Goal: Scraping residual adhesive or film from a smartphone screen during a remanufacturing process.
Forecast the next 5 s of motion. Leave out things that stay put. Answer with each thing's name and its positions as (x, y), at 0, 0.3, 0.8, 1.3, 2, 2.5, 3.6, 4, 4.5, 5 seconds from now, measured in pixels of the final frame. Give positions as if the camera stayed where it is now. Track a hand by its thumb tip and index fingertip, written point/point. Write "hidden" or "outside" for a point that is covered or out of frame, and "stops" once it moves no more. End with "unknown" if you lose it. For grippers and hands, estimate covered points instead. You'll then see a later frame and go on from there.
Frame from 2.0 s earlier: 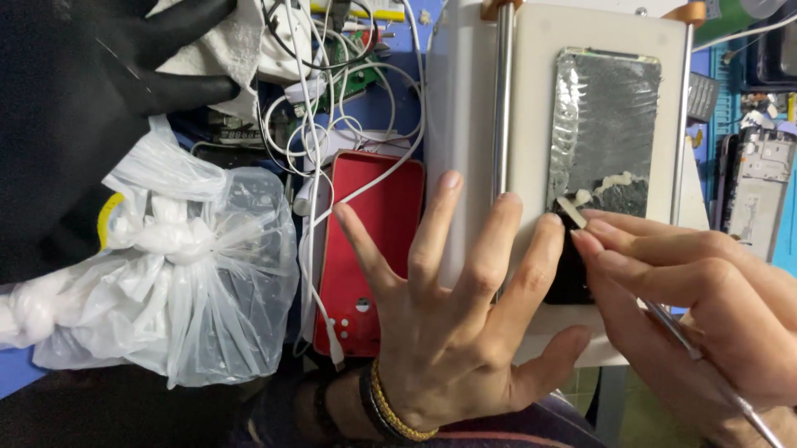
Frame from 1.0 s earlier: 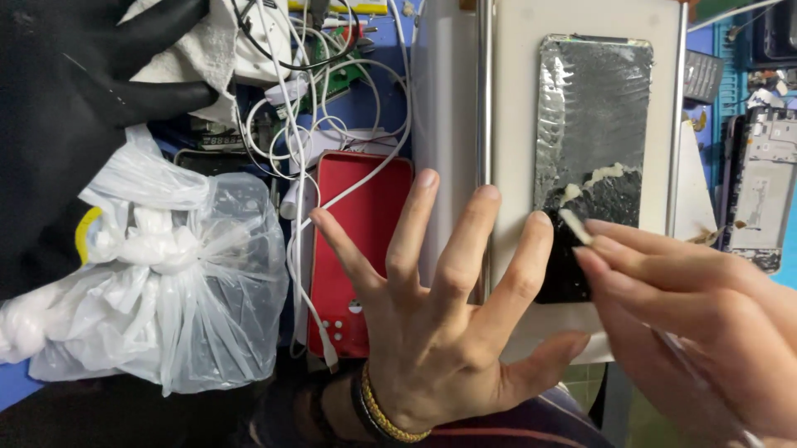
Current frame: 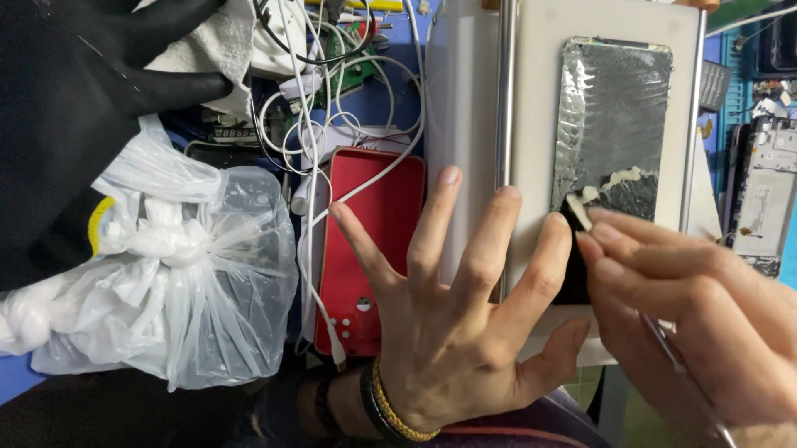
metal scraper spatula: (655, 329) (661, 323) (681, 344) (691, 326) (701, 353) (692, 353) (746, 293) (735, 304) (708, 330) (708, 338)
left hand: (595, 327)/(556, 227) (597, 331)/(553, 227) (595, 323)/(556, 225) (597, 323)/(562, 222) (598, 324)/(562, 220) (604, 329)/(561, 223) (628, 365)/(571, 208) (629, 357)/(559, 204) (625, 345)/(555, 205) (627, 349)/(552, 206)
right hand: (583, 262)/(604, 262) (590, 249)/(614, 255) (603, 279)/(624, 285) (614, 246)/(630, 252) (625, 277)/(641, 279) (625, 276)/(632, 281) (658, 242)/(708, 234) (667, 253)/(682, 276) (642, 261)/(660, 296) (620, 253)/(665, 266)

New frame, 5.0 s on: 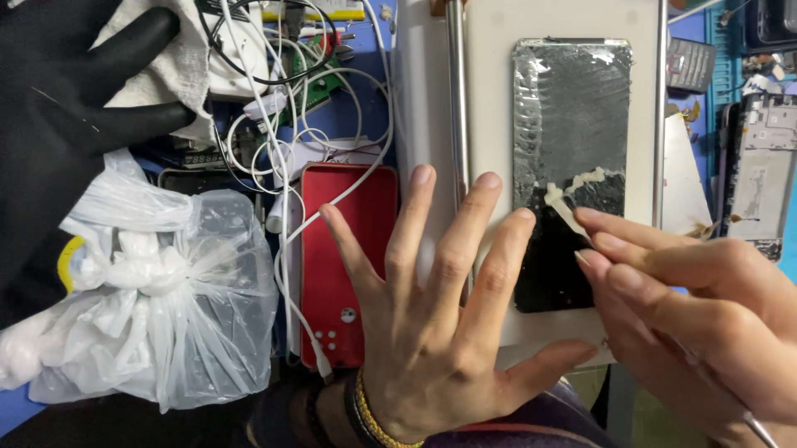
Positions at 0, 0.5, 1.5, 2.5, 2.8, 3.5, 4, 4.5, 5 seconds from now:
metal scraper spatula: (675, 341) (662, 342) (683, 374) (662, 377) (660, 362) (649, 360) (651, 350) (651, 331) (657, 330)
left hand: (597, 355)/(516, 214) (601, 357)/(517, 212) (597, 369)/(516, 214) (582, 334)/(475, 223) (584, 339)/(460, 225) (580, 337)/(463, 237) (572, 333)/(449, 226) (575, 331)/(473, 240) (572, 327)/(473, 244)
right hand: (588, 257)/(629, 270) (588, 271)/(628, 287) (593, 275)/(638, 320) (578, 285)/(605, 296) (589, 282)/(623, 303) (575, 286)/(598, 292) (580, 272)/(603, 279) (584, 255)/(604, 263) (588, 250)/(617, 272)

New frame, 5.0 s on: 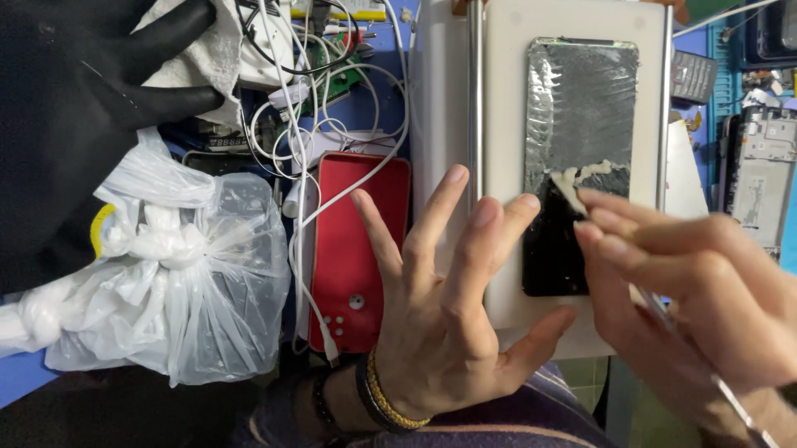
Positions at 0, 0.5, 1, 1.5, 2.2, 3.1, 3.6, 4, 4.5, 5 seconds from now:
metal scraper spatula: (655, 306) (652, 335) (659, 328) (669, 309) (683, 327) (717, 339) (708, 319) (718, 324) (699, 312) (701, 319)
left hand: (575, 307)/(487, 214) (575, 306)/(490, 220) (575, 307)/(489, 221) (577, 304)/(490, 219) (574, 302)/(514, 207) (592, 331)/(561, 217) (596, 332)/(556, 214) (599, 334)/(552, 210) stops
right hand: (592, 233)/(619, 251) (585, 269)/(612, 278) (588, 251)/(618, 267) (599, 232)/(627, 246) (611, 238)/(643, 259) (628, 257)/(652, 264) (613, 235)/(639, 245) (631, 231)/(652, 243) (611, 230)/(638, 237) (608, 241)/(646, 261)

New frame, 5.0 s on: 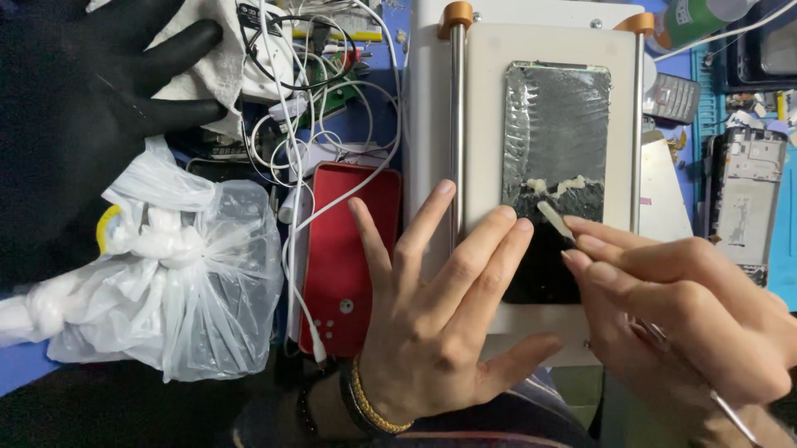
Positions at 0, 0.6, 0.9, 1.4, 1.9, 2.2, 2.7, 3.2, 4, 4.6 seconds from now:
metal scraper spatula: (653, 330) (650, 329) (640, 324) (638, 328) (623, 330) (628, 312) (655, 323) (655, 315) (679, 315) (676, 304)
left hand: (560, 341)/(520, 225) (560, 344)/(518, 228) (561, 346)/(519, 233) (559, 344)/(518, 238) (554, 343)/(515, 244) (554, 341)/(514, 245) (556, 343)/(521, 231) (556, 343)/(516, 232) (561, 345)/(528, 244) (581, 353)/(538, 245)
right hand: (572, 255)/(605, 274) (572, 256)/(600, 274) (561, 244)/(590, 262) (568, 251)/(590, 272) (555, 247)/(580, 266) (564, 237)/(584, 248) (586, 259)/(613, 277) (575, 247)/(598, 256) (595, 246)/(630, 266) (588, 239)/(617, 252)

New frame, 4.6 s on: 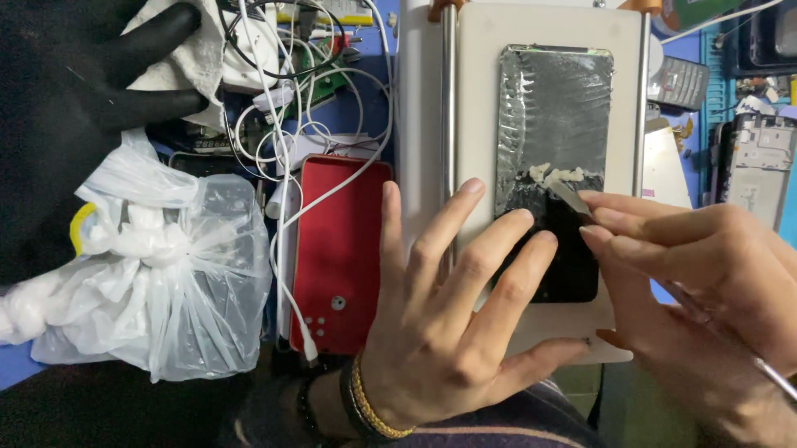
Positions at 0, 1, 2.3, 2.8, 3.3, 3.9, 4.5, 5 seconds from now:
metal scraper spatula: (687, 300) (689, 326) (705, 314) (706, 309) (701, 309) (728, 359) outside (712, 291)
left hand: (586, 351)/(541, 239) (584, 355)/(537, 238) (588, 356)/(547, 241) (589, 357)/(544, 240) (583, 349)/(540, 240) (584, 362)/(538, 254) (587, 361)/(543, 256) (582, 349)/(535, 241)
right hand: (594, 232)/(624, 246) (601, 262)/(637, 280) (609, 282)/(593, 273) (602, 269)/(590, 264) (590, 250)/(624, 249) (622, 285)/(661, 300) (677, 270)/(719, 264) (611, 244)/(671, 238)

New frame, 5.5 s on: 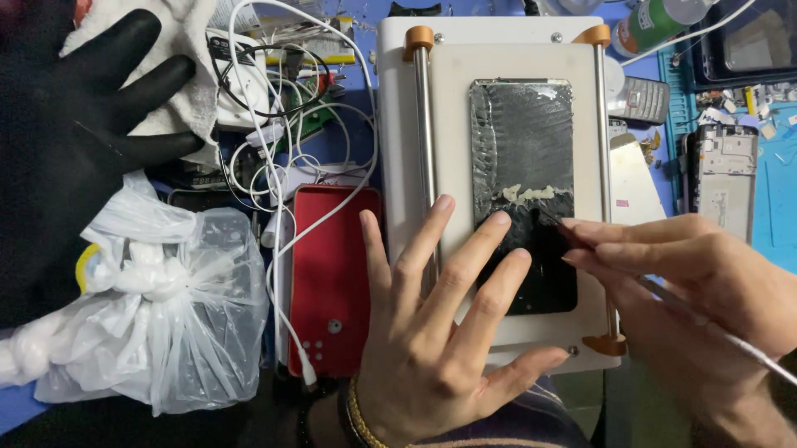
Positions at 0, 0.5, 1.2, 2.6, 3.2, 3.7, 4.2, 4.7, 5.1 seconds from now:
metal scraper spatula: (673, 300) (722, 291) (700, 313) (667, 294) (678, 301) (663, 334) (670, 330) (689, 349) (655, 310)
left hand: (564, 357)/(514, 255) (562, 343)/(525, 258) (564, 337)/(523, 246) (561, 341)/(520, 248) (563, 340)/(523, 246) (563, 353)/(518, 263) (570, 350)/(532, 257) (574, 344)/(531, 246) (556, 330)/(509, 255)
right hand: (587, 254)/(627, 250) (596, 261)/(635, 253) (603, 261)/(633, 252) (569, 240)/(596, 238) (574, 237)/(595, 236) (564, 250)/(588, 256) (583, 247)/(598, 253) (590, 256)/(600, 259) (556, 230)/(579, 245)

